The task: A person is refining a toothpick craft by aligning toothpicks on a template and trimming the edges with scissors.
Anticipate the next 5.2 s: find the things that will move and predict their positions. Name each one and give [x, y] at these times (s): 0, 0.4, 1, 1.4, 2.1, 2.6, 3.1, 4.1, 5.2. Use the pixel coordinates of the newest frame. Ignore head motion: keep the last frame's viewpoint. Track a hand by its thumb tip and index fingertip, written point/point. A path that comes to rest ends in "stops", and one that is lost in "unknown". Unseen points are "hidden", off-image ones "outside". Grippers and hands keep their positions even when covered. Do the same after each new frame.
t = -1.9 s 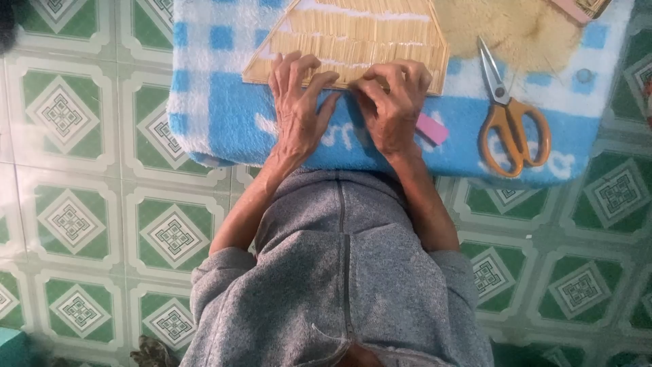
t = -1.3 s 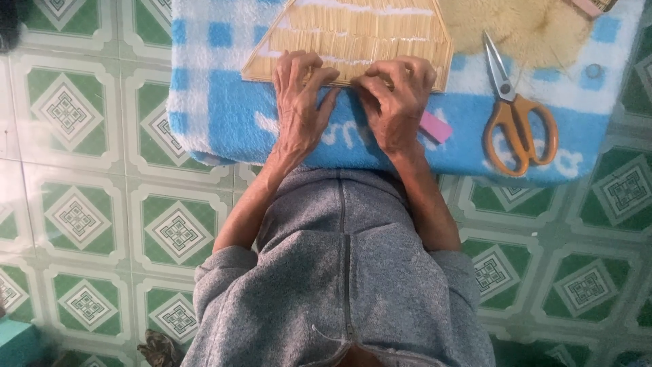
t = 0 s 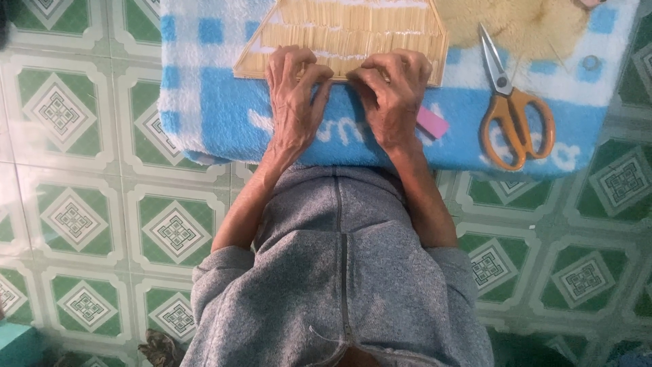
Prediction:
left hand: [332, 80]/[328, 77] [332, 78]/[328, 77] [332, 79]/[328, 78] [292, 58]/[289, 62] [264, 81]/[259, 69] [263, 77]/[258, 74] [263, 78]/[259, 75] [260, 76]/[255, 77] [267, 77]/[261, 73]
right hand: [346, 73]/[350, 74] [344, 74]/[351, 74] [344, 74]/[349, 75] [343, 77]/[352, 79] [283, 81]/[297, 71] [281, 73]/[286, 72] [282, 73]/[288, 75] [282, 71]/[296, 71] [296, 71]/[303, 75]

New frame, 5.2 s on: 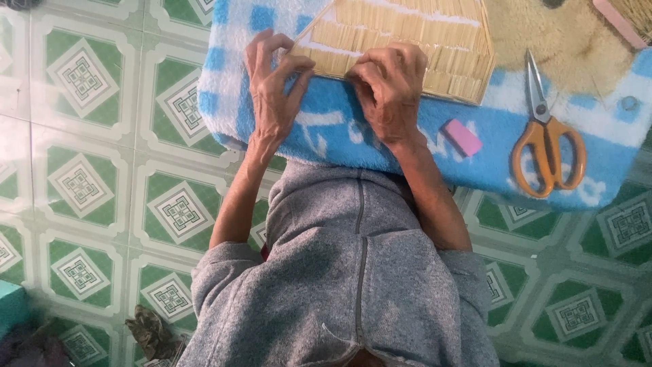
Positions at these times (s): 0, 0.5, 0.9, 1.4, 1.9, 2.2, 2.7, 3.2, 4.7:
thin wooden toothpick: hidden hidden hidden hidden hidden hidden [382, 98] [381, 99] [386, 125]
left hand: [314, 70]/[309, 66] [331, 75]/[329, 69] [333, 75]/[332, 70] [333, 76]/[332, 70] [331, 73]/[331, 70] [366, 78]/[365, 71] [363, 68]/[360, 70] [364, 67]/[359, 67] [383, 115]/[379, 118]
right hand: [346, 69]/[353, 74] [345, 70]/[353, 71] [364, 83]/[377, 79] [371, 76]/[378, 85] [386, 76]/[389, 83] [377, 78]/[388, 81] [396, 83]/[405, 87] [383, 103]/[398, 109] [395, 118]/[398, 124]

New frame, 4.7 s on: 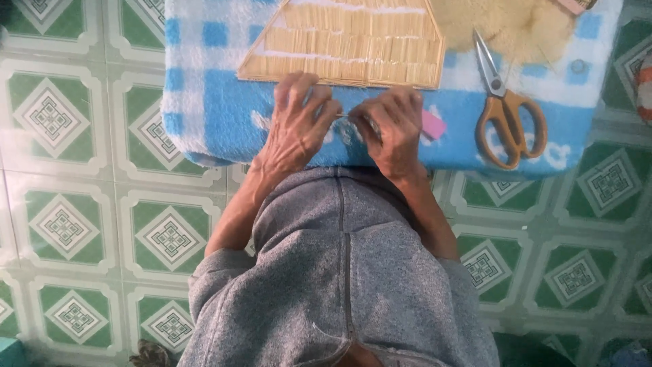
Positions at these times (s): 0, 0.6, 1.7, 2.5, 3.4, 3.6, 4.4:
left hand: [340, 108]/[335, 111] [349, 125]/[344, 122] [330, 90]/[330, 82] [329, 86]/[325, 78] [328, 81]/[326, 80] [326, 79]/[326, 77] [250, 93]/[250, 88]
right hand: [349, 108]/[354, 114] [338, 126]/[346, 127] unknown

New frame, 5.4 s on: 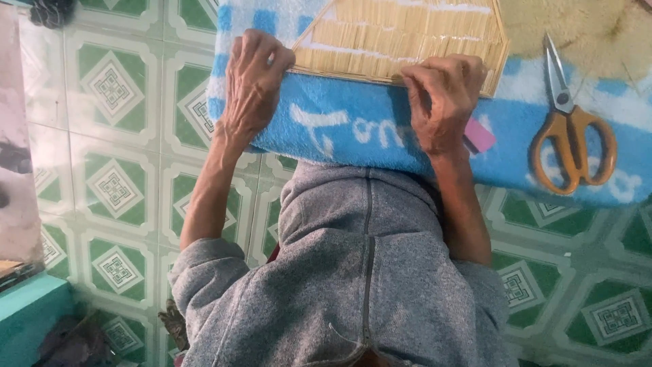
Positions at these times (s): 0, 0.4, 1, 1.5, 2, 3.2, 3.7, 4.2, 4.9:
left hand: [287, 55]/[286, 62] [292, 55]/[290, 59] [298, 65]/[294, 61] [297, 66]/[295, 61] [339, 75]/[335, 66] [390, 80]/[393, 77] [391, 81]/[392, 76] [396, 80]/[392, 77] [397, 79]/[395, 78]
right hand: [403, 72]/[406, 72] [402, 71]/[407, 74] [402, 71]/[407, 73] [402, 72]/[407, 73] [385, 81]/[397, 75] [406, 79]/[412, 81] [408, 79]/[410, 80] [460, 82]/[464, 86] [441, 81]/[445, 85]

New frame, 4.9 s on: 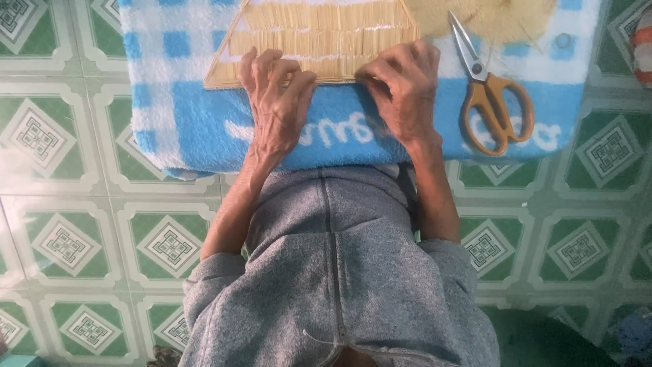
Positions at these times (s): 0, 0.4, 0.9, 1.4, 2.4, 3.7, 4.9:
left hand: [316, 77]/[312, 77] [315, 77]/[311, 78] [312, 77]/[309, 79] [306, 78]/[302, 78] [305, 74]/[303, 78] [270, 89]/[273, 84] outside
right hand: [356, 71]/[360, 74] [358, 72]/[361, 76] [322, 77]/[329, 79] [321, 76]/[327, 79] [422, 71]/[426, 77] [433, 75]/[434, 75] [516, 48]/[526, 35]

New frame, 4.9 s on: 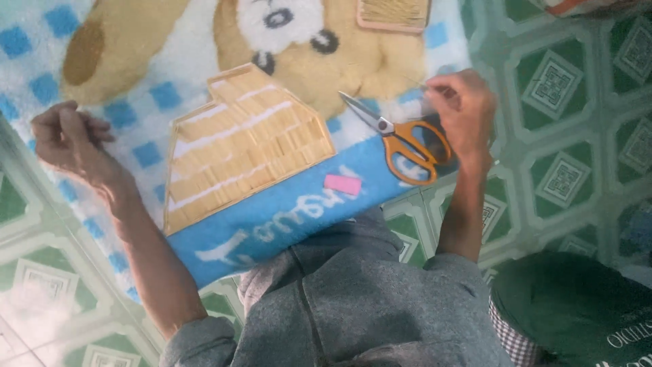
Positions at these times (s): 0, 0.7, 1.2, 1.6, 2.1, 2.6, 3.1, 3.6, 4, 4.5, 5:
left hand: [65, 109]/[74, 110] [77, 108]/[87, 107] [77, 105]/[85, 106] [83, 104]/[90, 103] [80, 103]/[87, 103] [81, 103]/[88, 103] [81, 105]/[88, 105] [86, 106]/[93, 105] [87, 105]/[95, 104] [90, 106]/[100, 104] [97, 105]/[103, 102]
right hand: [428, 94]/[430, 83] [411, 114]/[414, 109] [441, 100]/[446, 88] [420, 152]/[431, 141] [425, 126]/[426, 117] [454, 98]/[459, 97] [444, 90]/[445, 88] [403, 116]/[409, 116] [401, 113]/[411, 119] [403, 120]/[408, 114] [425, 112]/[427, 109]

